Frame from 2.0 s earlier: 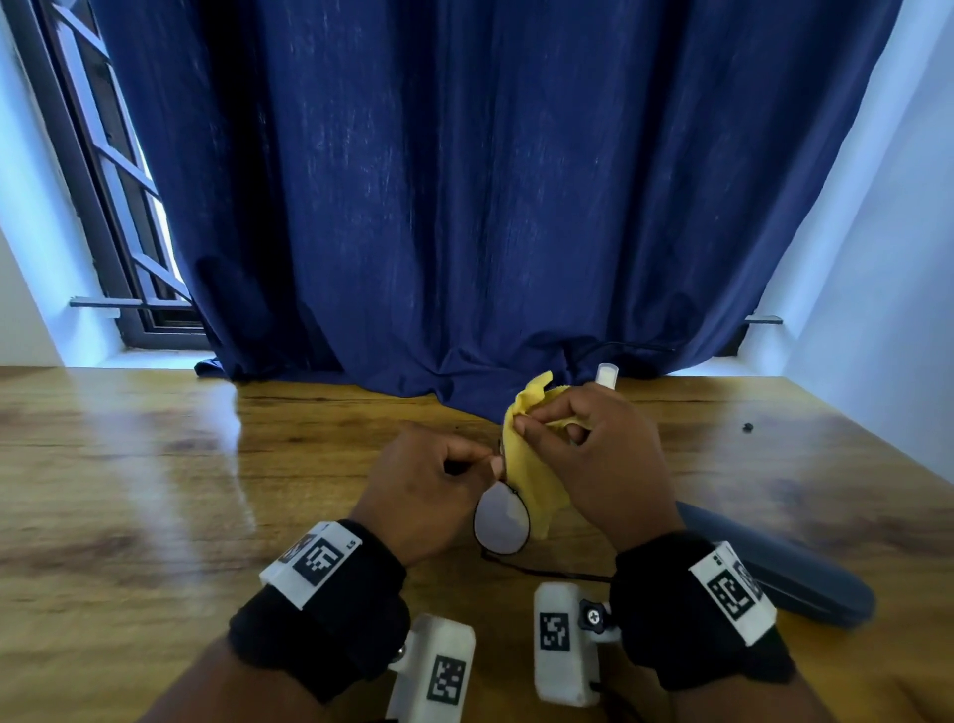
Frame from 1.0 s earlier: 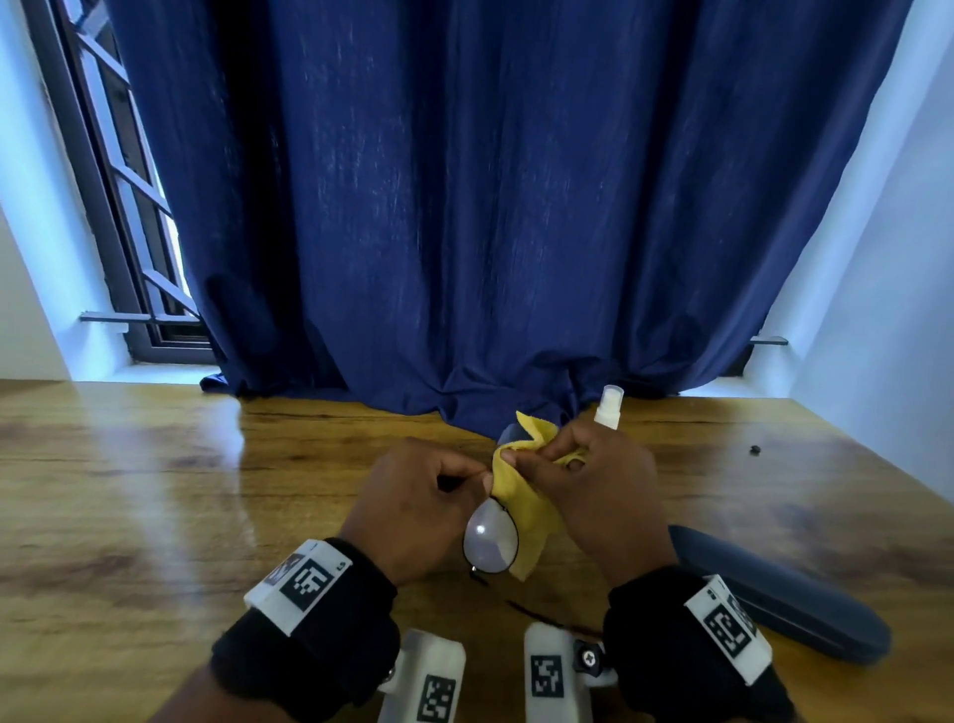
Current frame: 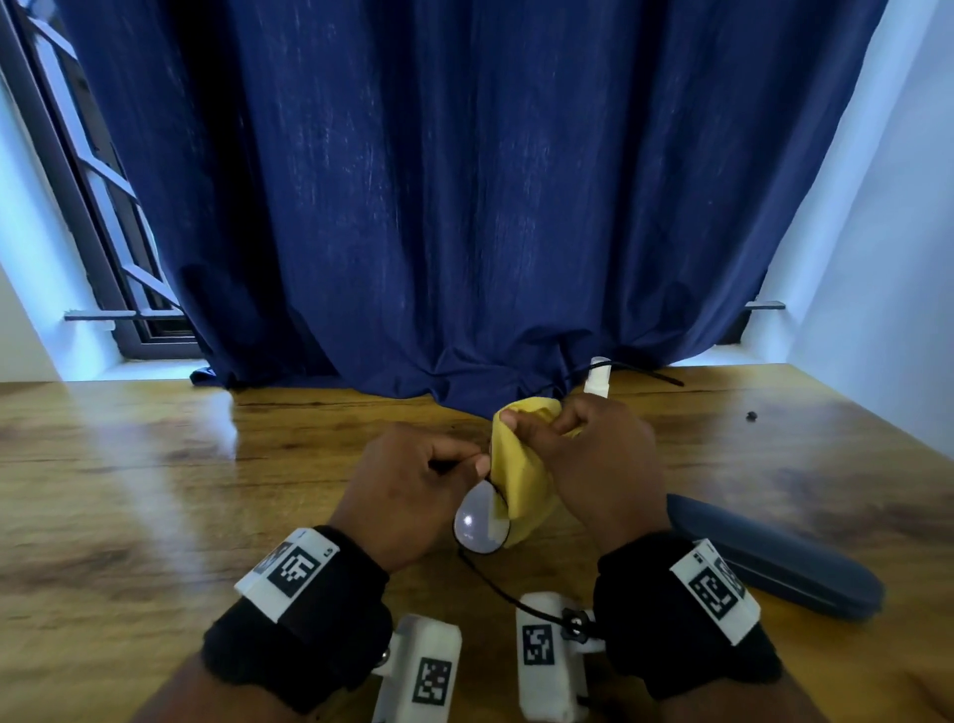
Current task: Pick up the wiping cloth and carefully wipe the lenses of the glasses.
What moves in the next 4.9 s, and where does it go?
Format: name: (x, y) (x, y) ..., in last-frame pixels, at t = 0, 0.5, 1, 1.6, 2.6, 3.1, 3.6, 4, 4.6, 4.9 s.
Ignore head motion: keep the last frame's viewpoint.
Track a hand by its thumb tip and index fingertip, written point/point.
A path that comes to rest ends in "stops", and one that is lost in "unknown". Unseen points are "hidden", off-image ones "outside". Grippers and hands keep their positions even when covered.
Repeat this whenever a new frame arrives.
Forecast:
thin black-framed glasses: (484, 483) (485, 483) (476, 469) (473, 476) (474, 443) (473, 418) (464, 414) (459, 410) (465, 413) (457, 405)
yellow wiping cloth: (523, 468) (522, 476) (518, 479) (517, 493) (527, 473) (505, 504) (508, 498) (509, 499) (518, 491) (518, 507)
left hand: (482, 457)/(500, 469) (484, 458)/(486, 483) (474, 457)/(490, 472) (472, 455)/(485, 475) (458, 436)/(472, 441) (461, 420)/(469, 422) (457, 418)/(469, 422) (452, 416)/(464, 417) (465, 419)/(478, 422) (451, 412)/(466, 412)
right hand: (505, 409)/(554, 441) (515, 402)/(567, 445) (528, 411)/(565, 452) (494, 446)/(553, 466) (513, 411)/(571, 448) (464, 464)/(534, 476) (465, 450)/(536, 472) (465, 457)/(535, 474) (479, 437)/(543, 466) (472, 461)/(546, 476)

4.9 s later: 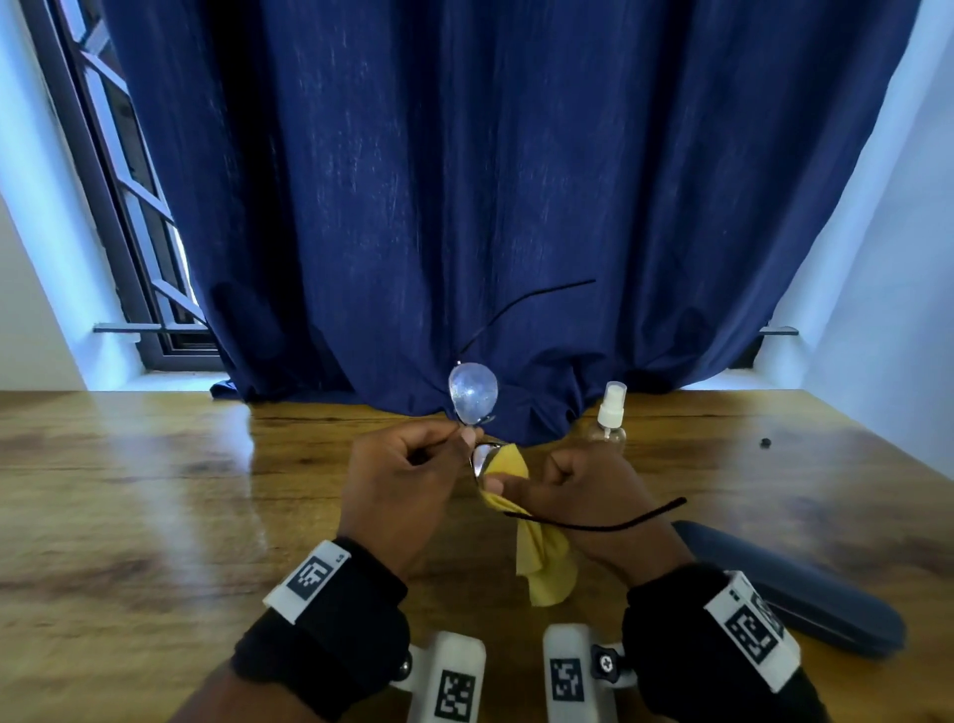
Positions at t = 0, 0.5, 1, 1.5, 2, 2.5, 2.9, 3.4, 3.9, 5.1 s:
yellow wiping cloth: (534, 529) (533, 527) (530, 522) (528, 520) (526, 518) (530, 508) (503, 453) (491, 492) (491, 493) (491, 502)
left hand: (469, 433)/(484, 434) (455, 427)/(470, 425) (478, 441)/(485, 442) (476, 440)/(482, 443) (466, 432)/(473, 437) (456, 424)/(465, 430) (472, 432)/(479, 436) (470, 446)/(480, 447) (468, 435)/(475, 441) (468, 437)/(473, 446)
right hand: (489, 482)/(562, 499) (490, 479)/(562, 500) (503, 461)/(561, 489) (492, 486)/(543, 487) (496, 484)/(523, 484) (526, 451)/(544, 456) (500, 477)/(495, 459) (493, 512)/(485, 488) (502, 485)/(504, 488) (503, 509)/(490, 484)

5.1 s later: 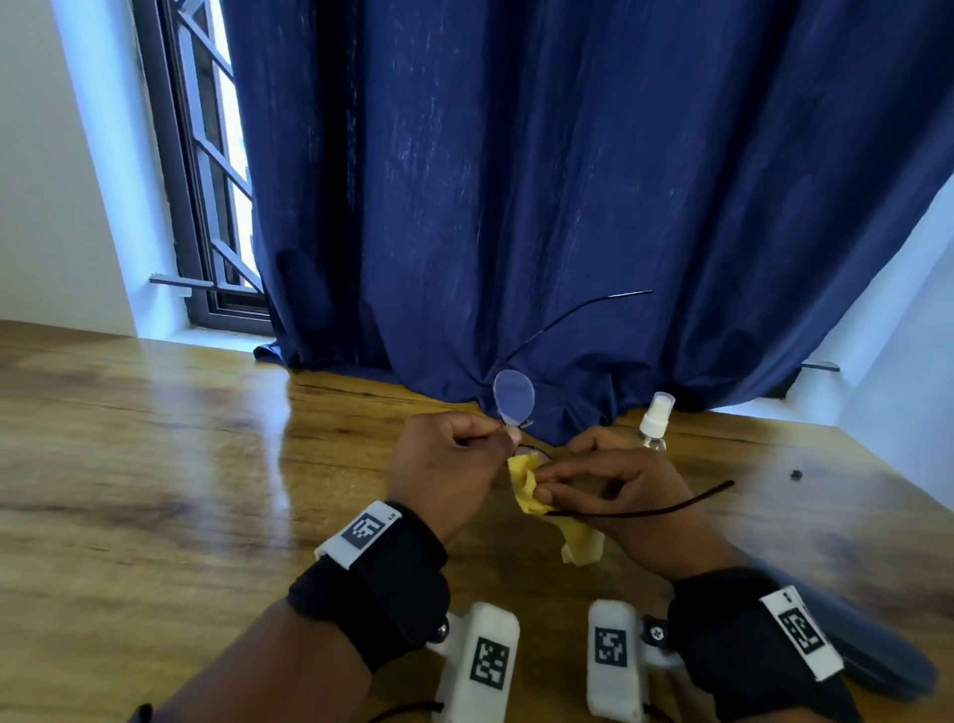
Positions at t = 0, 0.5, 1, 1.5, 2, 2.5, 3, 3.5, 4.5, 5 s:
thin black-framed glasses: (517, 428) (518, 427) (510, 423) (503, 417) (495, 419) (477, 412) (499, 434) (493, 433) (488, 434) (501, 445)
yellow wiping cloth: (534, 493) (558, 496) (560, 505) (552, 494) (539, 503) (537, 506) (545, 507) (547, 508) (543, 508) (569, 484)
left hand: (516, 428)/(519, 437) (515, 425)/(522, 435) (505, 422)/(513, 435) (498, 417)/(507, 429) (485, 420)/(493, 432) (464, 412)/(473, 421) (490, 435)/(496, 449) (484, 433)/(490, 444) (482, 435)/(484, 444) (492, 439)/(497, 453)
right hand: (545, 502)/(533, 476) (554, 470)/(536, 442) (558, 473)/(527, 441) (561, 480)/(525, 443) (543, 489)/(508, 465) (543, 484)/(507, 462) (554, 485)/(511, 459) (558, 482)/(516, 450) (550, 489)/(516, 458) (570, 438)/(579, 465)

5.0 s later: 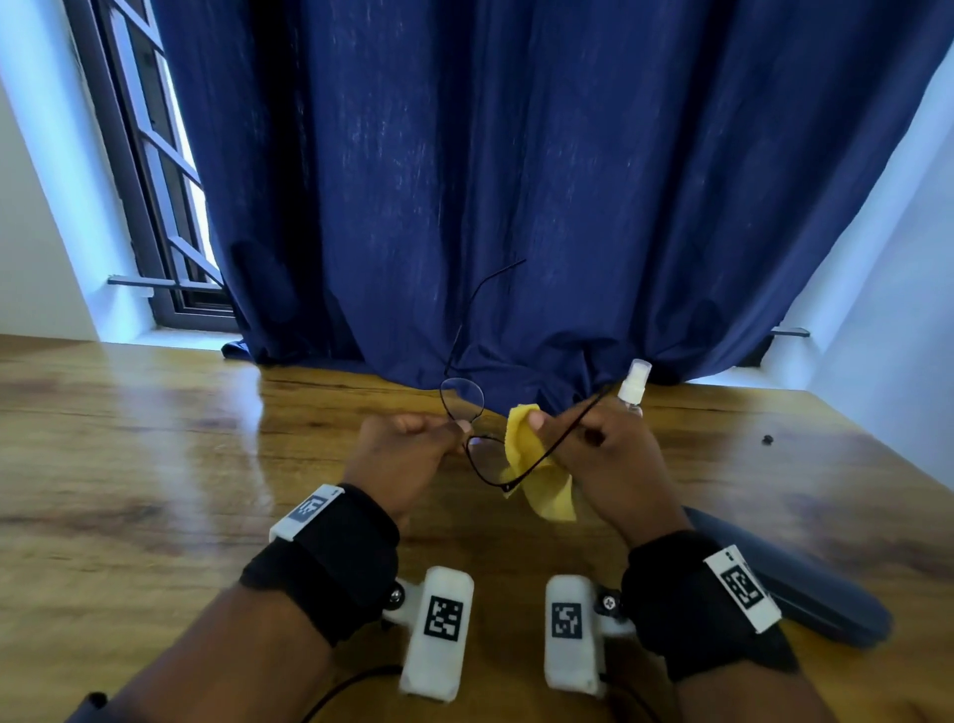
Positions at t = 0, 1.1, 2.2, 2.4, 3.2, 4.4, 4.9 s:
thin black-framed glasses: (470, 428) (458, 412) (469, 418) (448, 408) (500, 445) (485, 434) (483, 384)
yellow wiping cloth: (537, 462) (479, 459) (494, 468) (499, 462) (495, 404) (498, 436) (543, 468)
left hand: (460, 423)/(466, 436) (452, 412)/(455, 427) (458, 421)/(468, 435) (440, 406)/(446, 421) (489, 433)/(492, 459) (468, 420)/(483, 426) (467, 395)/(467, 378)
right hand: (535, 417)/(546, 443) (496, 489)/(463, 444) (512, 483)/(471, 428) (517, 475)/(480, 432) (522, 424)/(515, 453) (512, 441)/(498, 425) (567, 384)/(564, 419)

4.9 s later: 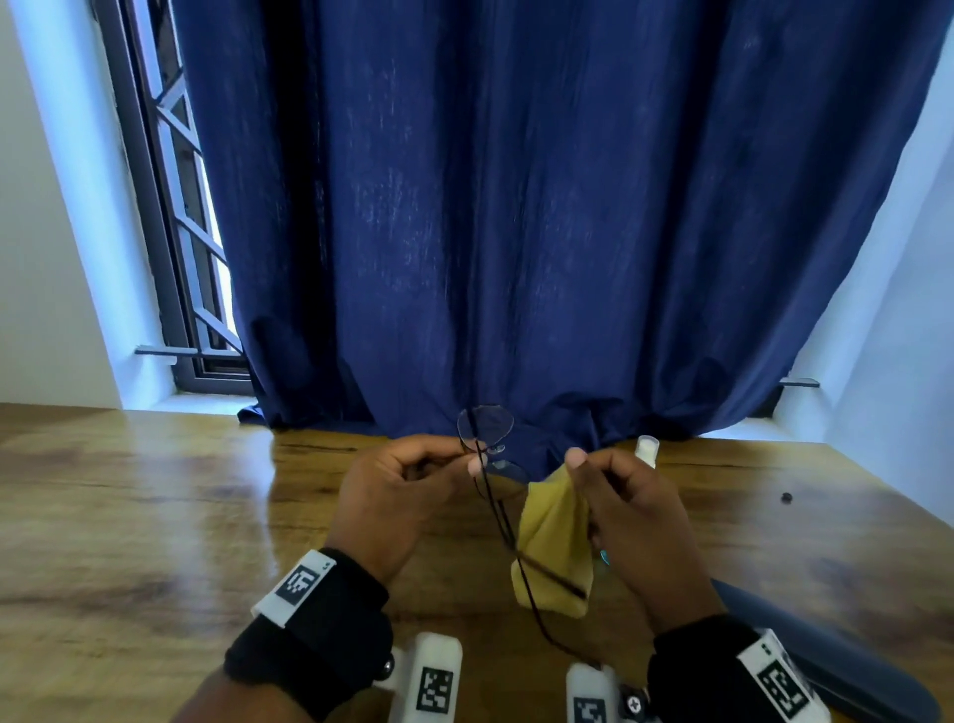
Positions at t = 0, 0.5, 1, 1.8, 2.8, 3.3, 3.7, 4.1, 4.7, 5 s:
thin black-framed glasses: (490, 453) (492, 451) (479, 437) (471, 438) (466, 446) (481, 452) (505, 466) (499, 452) (499, 453) (483, 444)
yellow wiping cloth: (553, 540) (492, 602) (493, 591) (566, 505) (521, 537) (529, 539) (538, 538) (526, 532) (536, 529) (538, 523)
left hand: (475, 464)/(475, 447) (470, 454)/(468, 444) (443, 430)/(469, 448) (459, 446)/(466, 444) (458, 450)/(473, 450) (469, 459)/(483, 456) (499, 473)/(511, 471) (494, 472)/(509, 467) (496, 473)/(510, 468) (474, 454)/(484, 446)
right hand: (573, 452)/(571, 487) (495, 549)/(499, 540) (486, 543)/(496, 537) (598, 448)/(587, 435) (515, 505)/(499, 505) (516, 494)/(528, 452) (526, 487)/(543, 486) (507, 503)/(528, 461) (513, 491)/(555, 469) (518, 482)/(576, 465)

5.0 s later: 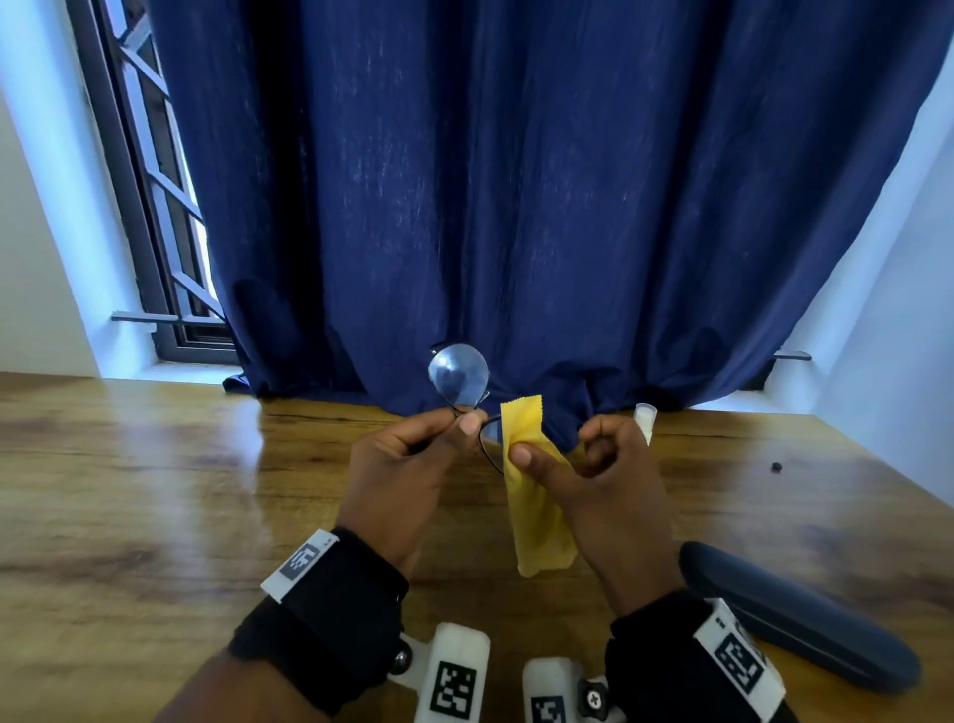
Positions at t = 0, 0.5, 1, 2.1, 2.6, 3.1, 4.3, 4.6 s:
thin black-framed glasses: (479, 410) (492, 417) (499, 428) (485, 425) (514, 435) (494, 426) (500, 443) (476, 430)
yellow wiping cloth: (534, 489) (516, 494) (548, 512) (514, 511) (514, 508) (516, 501) (519, 524) (526, 518)
left hand: (469, 420)/(479, 412) (483, 431)/(497, 423) (493, 437)/(503, 430) (476, 423)/(485, 420) (503, 448)/(512, 439) (486, 436)/(490, 432) (514, 448)/(511, 472) (478, 426)/(485, 446)
right hand: (515, 449)/(573, 432) (494, 471)/(541, 441) (538, 428)/(570, 438) (506, 488)/(498, 452) (521, 448)/(527, 489) (502, 489)/(501, 460) (504, 486)/(534, 488) (522, 474)/(521, 470)

